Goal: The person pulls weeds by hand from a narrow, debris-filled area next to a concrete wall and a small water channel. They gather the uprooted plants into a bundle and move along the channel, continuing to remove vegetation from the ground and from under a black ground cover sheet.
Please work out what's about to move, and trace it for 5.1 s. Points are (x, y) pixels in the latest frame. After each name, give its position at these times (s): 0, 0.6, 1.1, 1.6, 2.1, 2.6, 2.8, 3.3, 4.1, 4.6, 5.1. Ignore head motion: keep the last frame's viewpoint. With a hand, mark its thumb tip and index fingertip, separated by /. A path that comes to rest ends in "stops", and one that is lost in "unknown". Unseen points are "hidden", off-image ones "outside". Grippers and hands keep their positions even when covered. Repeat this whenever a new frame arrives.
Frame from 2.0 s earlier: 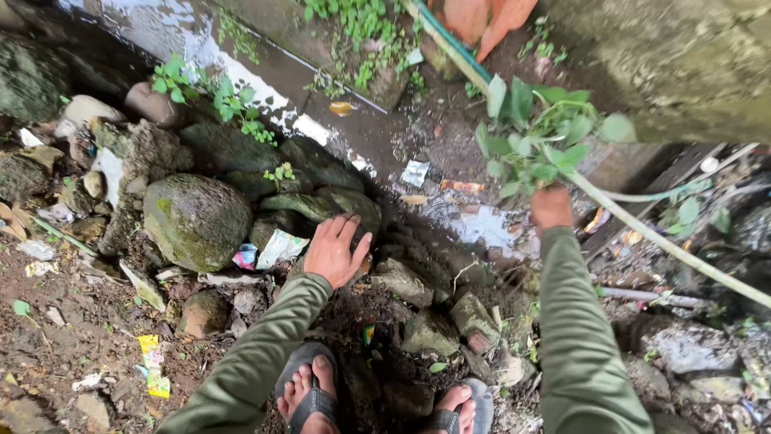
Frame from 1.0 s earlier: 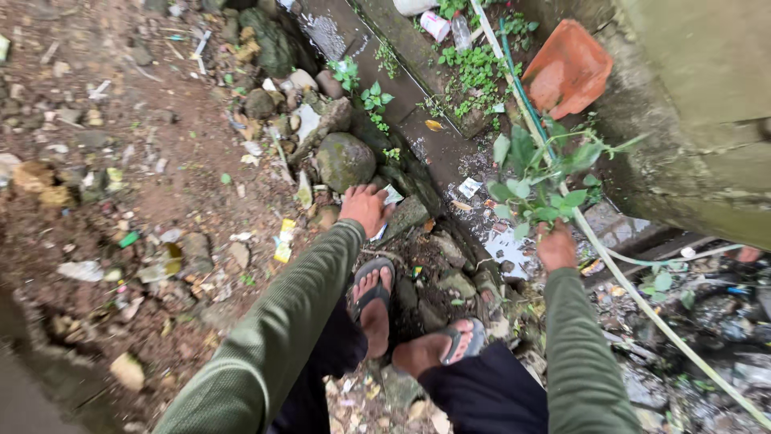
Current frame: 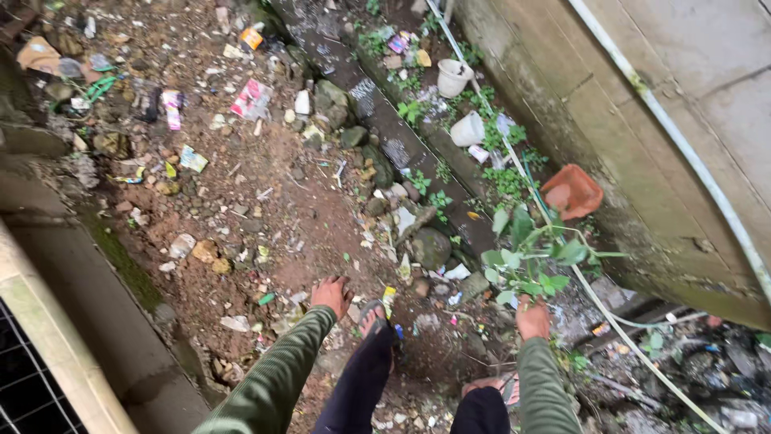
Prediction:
bundle of leafy weeds: (531, 257) (519, 265) (515, 285) (487, 301) (463, 320) (491, 313) (494, 298) (496, 293) (487, 284) stops
left hand: (353, 291)/(349, 277) (312, 229)/(308, 217) (372, 186)/(375, 174) (376, 171)/(383, 164) (376, 163)/(384, 158) (409, 185)/(413, 180) (427, 197)/(431, 194) (456, 247)/(469, 249) (453, 245)/(454, 251) (444, 227)/(447, 227) (442, 225)/(437, 227)
right hand: (524, 286)/(531, 287) (502, 285)/(507, 294) (480, 292)/(485, 299) (451, 301)/(459, 311) (420, 312)/(421, 317) (453, 295)/(458, 299) (456, 285)/(455, 290) (450, 284)/(451, 287) (449, 279)/(451, 283) stops

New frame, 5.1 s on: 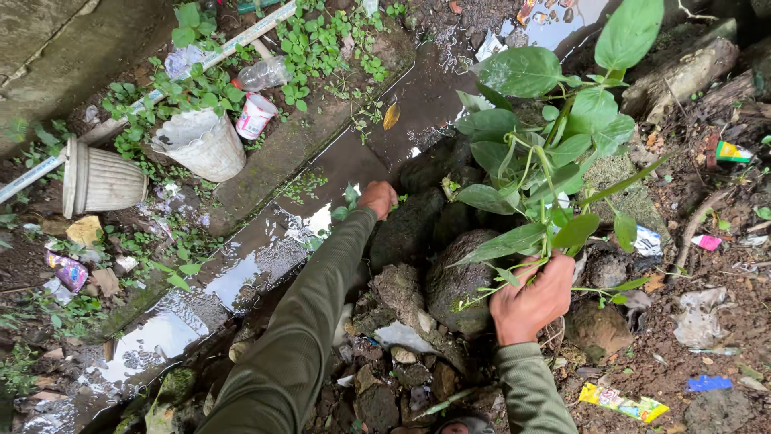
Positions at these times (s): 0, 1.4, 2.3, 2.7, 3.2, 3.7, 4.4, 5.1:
bundle of leafy weeds: (548, 157) (543, 158) (541, 168) (537, 175) (534, 167) (526, 173) stops
small dark green broadleaf weed: (349, 199) (355, 201) (354, 202) (362, 190) (372, 174) (383, 157) (395, 177) (349, 158)
left hand: (394, 193)/(397, 200) (393, 196)/(398, 191) (387, 203)/(392, 181) (371, 210)/(371, 213) (331, 155)/(330, 157) (387, 195)/(391, 194) (386, 216)/(388, 210) (333, 200)/(334, 193)
right hand: (537, 256)/(548, 246) (535, 258)/(543, 256) (532, 268)/(539, 261) (526, 275)/(534, 268) (531, 263)/(540, 258) stops

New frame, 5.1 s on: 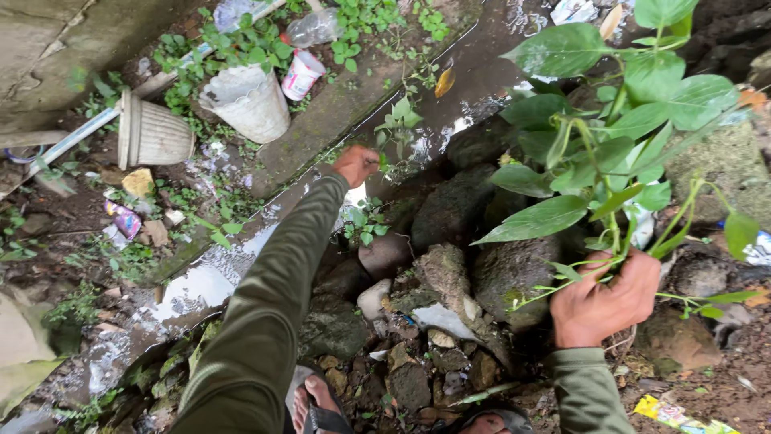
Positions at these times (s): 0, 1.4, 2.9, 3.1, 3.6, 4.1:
bundle of leafy weeds: (608, 142) (615, 154) (613, 77) (617, 56) (406, 7) (322, 142)
small dark green broadleaf weed: (398, 124) (364, 202) (384, 167) (374, 162) (355, 119) (309, 170)
small green leafy weed: (364, 222) (372, 206) (390, 215) (374, 220) (348, 207) hidden
left hand: (376, 169)/(378, 161) (367, 225)/(370, 218) (388, 189)/(381, 179) (376, 187)/(370, 180) (387, 154)/(374, 141) (363, 178)/(385, 165)
right hand: (609, 251)/(620, 255) (628, 261)/(626, 276) (623, 203)/(636, 207) (635, 193)/(642, 198) (454, 163)/(452, 148) (354, 217)/(346, 179)

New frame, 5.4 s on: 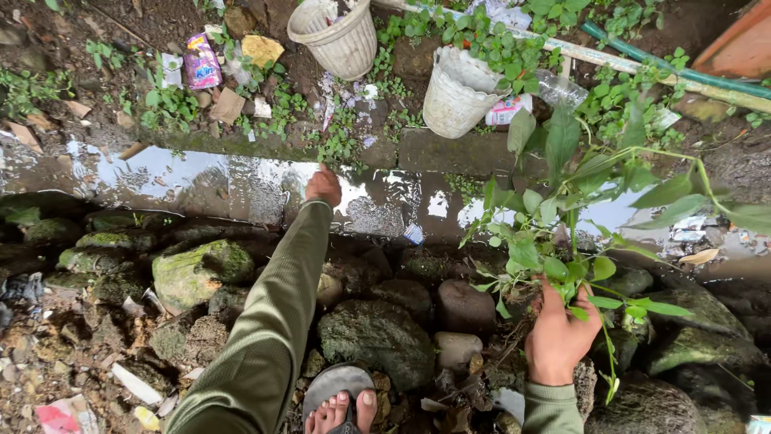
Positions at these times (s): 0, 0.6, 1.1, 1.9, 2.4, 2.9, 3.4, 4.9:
bundle of leafy weeds: (560, 211) (570, 211) (682, 265) outside hidden hidden hidden hidden
light green seedling: (323, 169) (431, 236) hidden hidden hidden hidden hidden hidden
left hand: (329, 165)/(325, 177) (426, 221)/(431, 219) (650, 348)/(658, 329) outside unknown
right hand: (548, 278)/(554, 269) (557, 280)/(561, 271) (678, 320)/(648, 317) outside unknown

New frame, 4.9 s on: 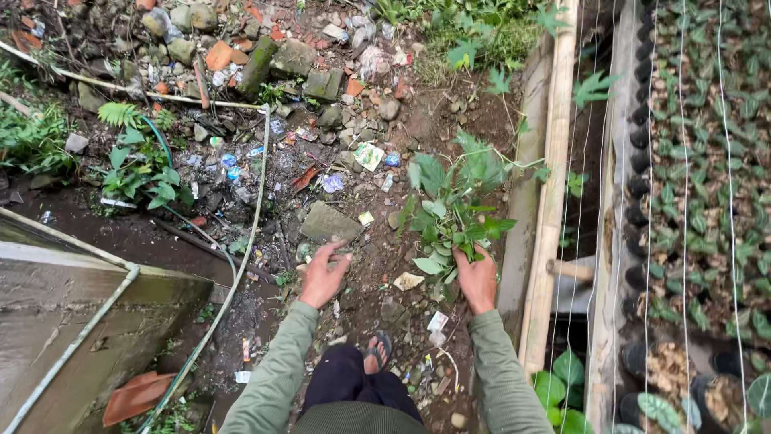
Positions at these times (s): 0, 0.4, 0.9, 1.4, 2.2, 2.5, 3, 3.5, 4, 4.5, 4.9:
bundle of leafy weeds: (455, 211) (461, 183) (463, 132) (451, 92) (498, 51) (539, 21) (543, 17) (515, 23) stops
left hand: (349, 257)/(343, 240) (374, 209)/(368, 195) (373, 136)/(366, 125) (375, 83)/(366, 75) (406, 18)/(401, 13) (401, 20)/(397, 18) (407, 17)/(400, 18) outside/(421, 1) outside (377, 13)/(367, 12) (350, 14)/(340, 14)
right hand: (456, 246)/(461, 247) (461, 195)/(464, 197) (460, 119)/(463, 124) (460, 50)/(464, 54) outside/(500, 2) outside outside (551, 13)/(540, 12) outside outside outside

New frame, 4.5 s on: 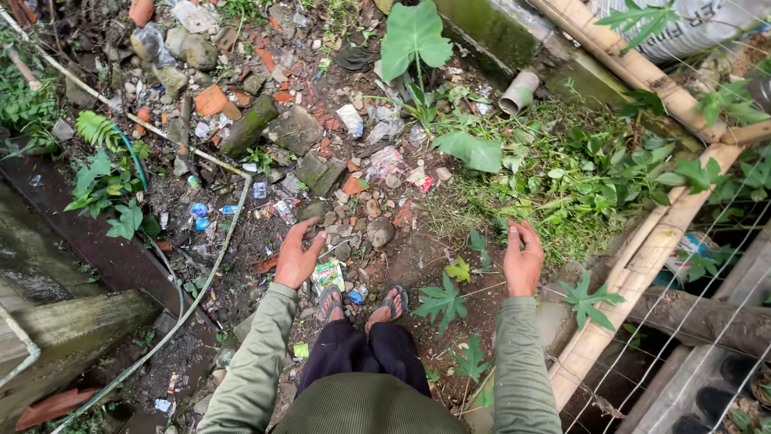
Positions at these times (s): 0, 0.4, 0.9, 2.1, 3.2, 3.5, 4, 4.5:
tiny green weed sprig: hidden hidden hidden hidden (305, 196) (311, 197) (293, 207) (296, 167)
left hand: (324, 236)/(317, 219) (279, 234)/(273, 219) (195, 266)/(188, 251) (227, 209)/(216, 203) (313, 198)/(301, 190) (318, 194)/(316, 194) (299, 204)/(298, 204) (300, 166)/(292, 164)
right hand: (513, 230)/(511, 224) (469, 220)/(470, 214) (411, 204)/(411, 196) (316, 144)/(315, 135) (310, 178)/(308, 167) stops

